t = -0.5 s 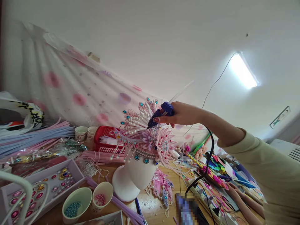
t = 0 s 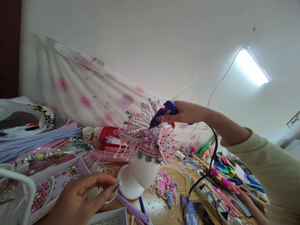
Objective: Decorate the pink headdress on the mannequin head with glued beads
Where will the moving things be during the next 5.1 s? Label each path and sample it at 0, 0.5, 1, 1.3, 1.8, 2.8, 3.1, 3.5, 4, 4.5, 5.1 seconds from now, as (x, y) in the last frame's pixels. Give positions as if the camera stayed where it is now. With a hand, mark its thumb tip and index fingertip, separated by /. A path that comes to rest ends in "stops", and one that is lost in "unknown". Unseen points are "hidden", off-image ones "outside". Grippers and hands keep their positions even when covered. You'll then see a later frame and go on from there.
blue hot glue gun: (164, 112) (214, 124) (215, 135) (218, 136) (220, 138) (217, 138) (218, 140) (221, 143) (214, 144) stops
left hand: (114, 183)/(112, 183) (141, 123)/(145, 123) (141, 124)/(145, 124) (141, 125)/(145, 125) (142, 125)/(145, 124) (141, 126)/(145, 124) (141, 126)/(144, 124) (142, 126)/(146, 126) (144, 126)/(146, 127) stops
right hand: (156, 120)/(170, 126) (203, 126)/(203, 140) (204, 137)/(206, 150) (205, 138)/(209, 152) (207, 139)/(208, 150) (206, 139)/(208, 150) (207, 139)/(209, 153) (210, 143)/(209, 156) (207, 147)/(206, 158) stops

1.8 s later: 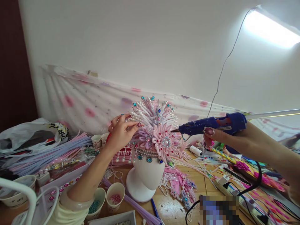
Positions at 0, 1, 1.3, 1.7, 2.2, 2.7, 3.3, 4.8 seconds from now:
blue hot glue gun: (216, 126) (212, 126) (212, 128) (215, 131) (213, 134) (213, 134) (213, 135) (217, 137)
left hand: (137, 125)/(140, 124) (136, 126)/(140, 124) (136, 126)/(139, 124) (136, 127)/(141, 126) (140, 126)/(141, 126) (139, 125)/(140, 127) (140, 125)/(140, 126) (125, 111)/(122, 111)
right hand: (198, 129)/(206, 142) (197, 129)/(206, 142) (197, 129)/(205, 145) (201, 133)/(206, 148) (202, 138)/(208, 151) (201, 139)/(208, 152) (202, 140)/(208, 153) (206, 141)/(211, 152)

